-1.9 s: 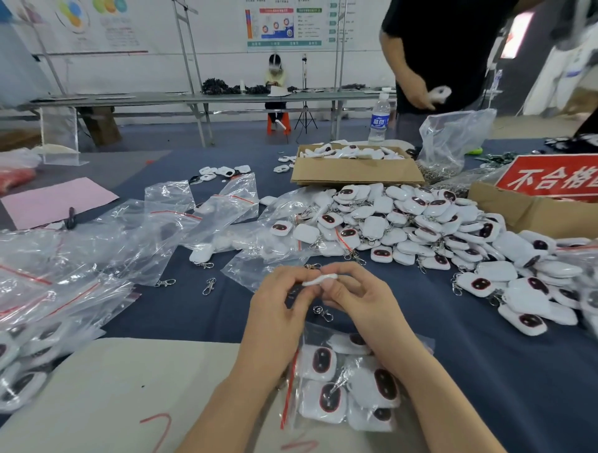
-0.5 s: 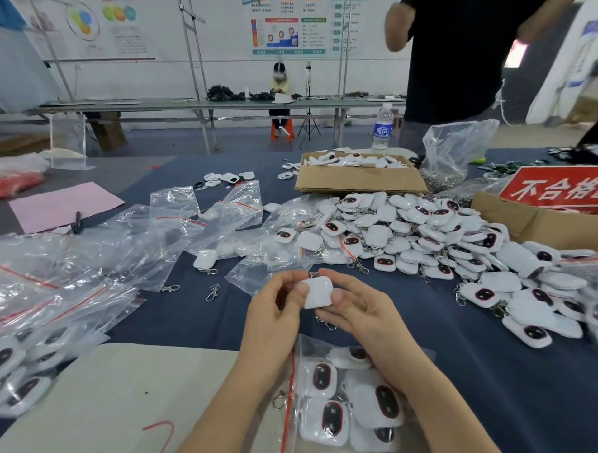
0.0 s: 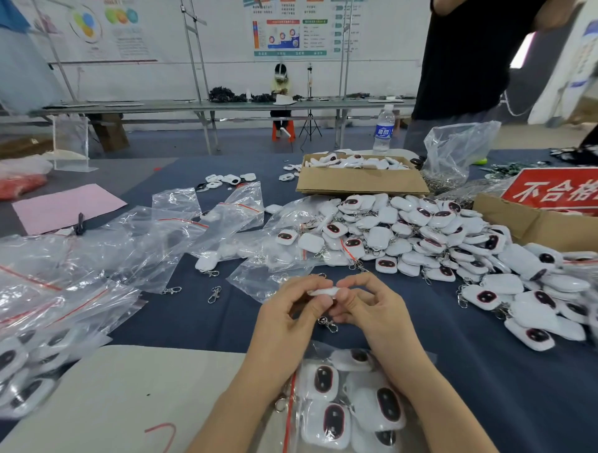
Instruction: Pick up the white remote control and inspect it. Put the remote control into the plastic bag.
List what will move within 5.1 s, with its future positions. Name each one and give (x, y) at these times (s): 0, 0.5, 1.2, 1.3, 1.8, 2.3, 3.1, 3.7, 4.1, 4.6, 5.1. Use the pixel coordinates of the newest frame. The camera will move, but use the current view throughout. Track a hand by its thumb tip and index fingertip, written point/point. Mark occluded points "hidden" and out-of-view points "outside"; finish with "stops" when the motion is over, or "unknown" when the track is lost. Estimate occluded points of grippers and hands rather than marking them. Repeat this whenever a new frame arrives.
white keychain remote control: (323, 292) (320, 290) (329, 293) (330, 296) (330, 298) (325, 291) (325, 287) (292, 372) (360, 393) (354, 394) (354, 394)
clear zip bag with red seal: (351, 400) (351, 400) (351, 400) (351, 400) (351, 400) (351, 400) (351, 400) (353, 404) (365, 401) (359, 395) (359, 395)
left hand: (326, 297)/(333, 284) (316, 294)/(318, 272) (328, 292)/(328, 290) (327, 292)/(328, 294) (325, 291)/(328, 294) (316, 304)/(324, 272) (310, 286)/(324, 278) (282, 375)/(294, 354) (317, 379)/(313, 406) (274, 262)/(281, 258) (274, 269)/(283, 262)
right hand: (340, 292)/(337, 289) (327, 306)/(330, 291) (333, 294)/(332, 279) (333, 297)/(333, 281) (337, 296)/(333, 288) (341, 292)/(338, 272) (340, 288)/(334, 281) (306, 334)/(298, 338) (304, 330)/(296, 324) (343, 274)/(333, 268) (349, 252)/(352, 240)

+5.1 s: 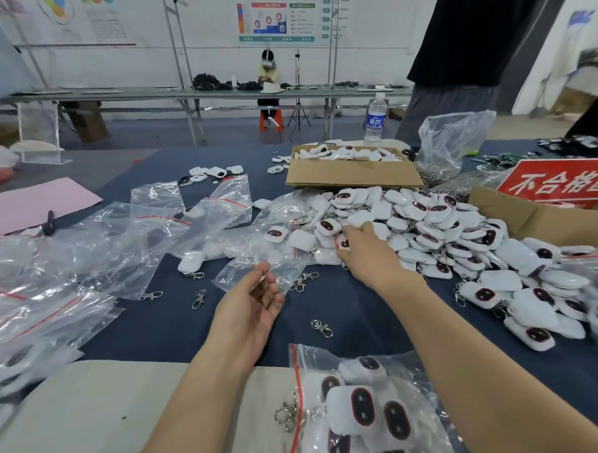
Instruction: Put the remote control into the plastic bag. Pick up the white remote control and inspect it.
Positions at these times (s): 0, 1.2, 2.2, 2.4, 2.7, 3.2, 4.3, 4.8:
white keychain remote control: (345, 244) (325, 293) (325, 293) (326, 289) (328, 287) (326, 293) (334, 288) (320, 290)
left hand: (263, 270)/(273, 263) (318, 281)/(333, 280) (327, 296)/(337, 280) (327, 292)/(331, 276) (325, 293)/(330, 285) (327, 296)/(328, 277) (327, 283)/(340, 279) (312, 293)/(316, 275)
right hand: (343, 249)/(346, 237) (331, 285)/(327, 275) (333, 285)/(326, 281) (335, 284)/(327, 275) (333, 286)/(330, 280) (333, 290)/(326, 273) (335, 285)/(332, 284) (331, 300)/(332, 284)

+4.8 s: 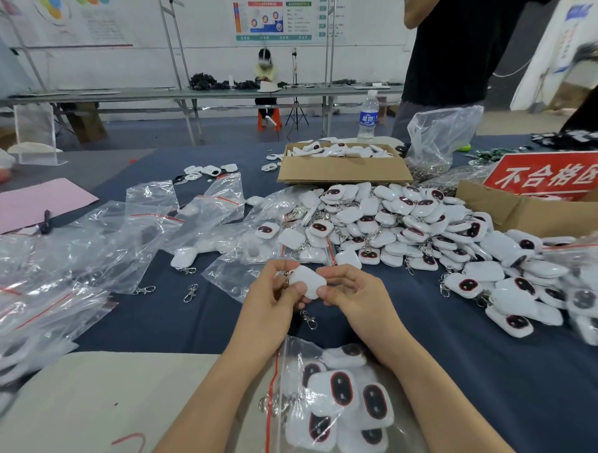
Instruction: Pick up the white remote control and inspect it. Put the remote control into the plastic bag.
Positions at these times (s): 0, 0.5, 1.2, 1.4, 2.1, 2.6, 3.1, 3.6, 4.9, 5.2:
white keychain remote control: (307, 282) (314, 279) (260, 343) (271, 359) (269, 348) (298, 355) (312, 357) (312, 351) stops
white keychain remote control: (348, 259) (348, 259) (348, 259) (348, 259) (348, 259) (348, 259) (348, 259) (347, 261) (333, 285) (322, 274)
left hand: (299, 285)/(302, 268) (299, 266)/(315, 275) (239, 332)/(255, 323) (254, 350)/(273, 339) (265, 357)/(273, 329) (283, 351)/(278, 348) (293, 354)/(292, 365) (244, 308)/(255, 305) (261, 285)/(273, 278) (293, 297)/(305, 278)
right hand: (317, 291)/(318, 276) (319, 288)/(317, 275) (328, 314)/(311, 310) (333, 318)/(312, 317) (331, 318)/(313, 318) (342, 308)/(321, 305) (363, 296)/(346, 284) (363, 274)/(349, 264) (346, 282)/(328, 277) (325, 284)/(318, 291)

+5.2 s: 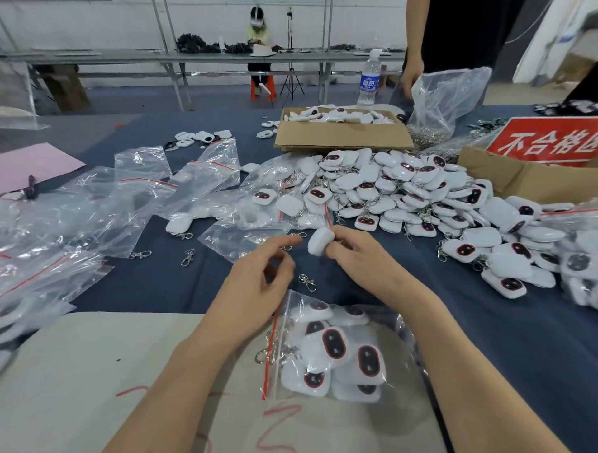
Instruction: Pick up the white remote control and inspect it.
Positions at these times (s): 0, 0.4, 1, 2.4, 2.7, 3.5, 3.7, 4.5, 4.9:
white keychain remote control: (320, 241) (311, 259) (293, 254) (295, 256) (297, 257) (294, 256) (292, 246) (296, 249) (293, 257)
left hand: (292, 259)/(305, 241) (313, 270)/(314, 239) (289, 248)/(297, 242) (294, 252)/(301, 244) (299, 259)/(309, 241) (297, 262)/(301, 244) (291, 252)/(294, 241) (291, 254)/(295, 236) (287, 255)/(289, 242)
right hand: (324, 247)/(317, 254) (312, 254)/(313, 278) (300, 240)/(296, 233) (302, 250)/(295, 243) (302, 248)/(296, 245) (300, 250)/(293, 244) (300, 249)/(295, 236) (302, 256)/(297, 242) (304, 260)/(293, 239)

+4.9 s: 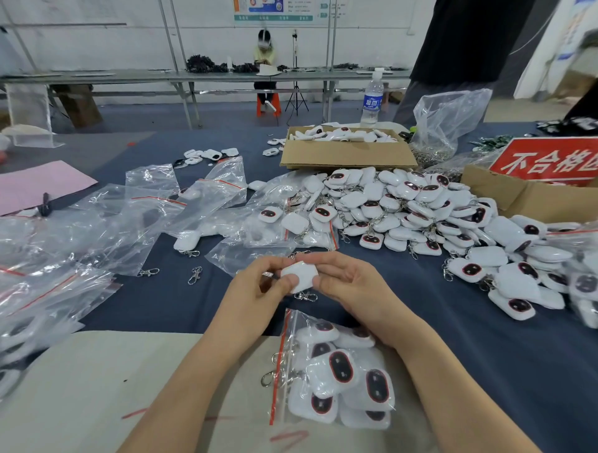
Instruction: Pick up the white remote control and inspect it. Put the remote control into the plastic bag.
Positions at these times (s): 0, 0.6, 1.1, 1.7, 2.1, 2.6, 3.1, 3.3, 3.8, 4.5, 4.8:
white keychain remote control: (299, 276) (306, 267) (301, 275) (256, 330) (293, 353) (269, 334) (273, 339) (280, 336) (333, 351) stops
clear zip bag with red seal: (340, 373) (340, 373) (340, 373) (346, 369) (347, 369) (348, 366) (352, 362) (351, 363) (355, 368) (344, 368) (344, 368)
left hand: (293, 274)/(295, 261) (292, 271)/(301, 259) (285, 266)/(297, 259) (241, 307)/(249, 322) (274, 330)/(300, 340) (252, 327)/(260, 338) (253, 330)/(261, 332) (260, 331)/(270, 334) (301, 347)/(313, 363) (265, 277)/(280, 266) (275, 263)/(292, 255)
right hand: (310, 280)/(299, 258) (312, 267)/(302, 253) (310, 274)/(310, 277) (297, 297)/(297, 307) (292, 311)/(295, 318) (300, 300)/(300, 317) (318, 296)/(316, 311) (301, 303)/(310, 324) (286, 312)/(292, 324) (358, 253)/(352, 243) (370, 241)/(370, 229)

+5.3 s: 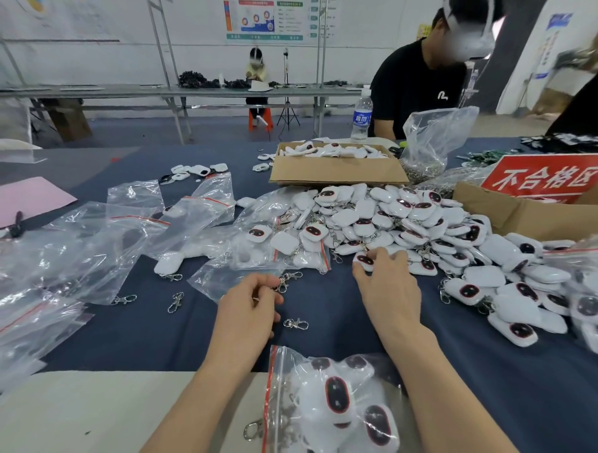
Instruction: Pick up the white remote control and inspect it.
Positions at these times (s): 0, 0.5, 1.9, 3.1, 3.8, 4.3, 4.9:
white keychain remote control: (365, 262) (336, 295) (294, 287) stops
left hand: (263, 290)/(281, 283) (267, 291)/(287, 287) (286, 276)/(304, 274) (279, 272)/(302, 272) (295, 288)/(308, 273) (295, 290)/(305, 277) (292, 280)/(306, 273)
right hand: (360, 260)/(373, 260) (313, 301)/(329, 278) (298, 279)/(296, 286) (300, 278)/(295, 282) (300, 277)/(296, 281) (301, 280)/(297, 283) (298, 280)/(295, 279)

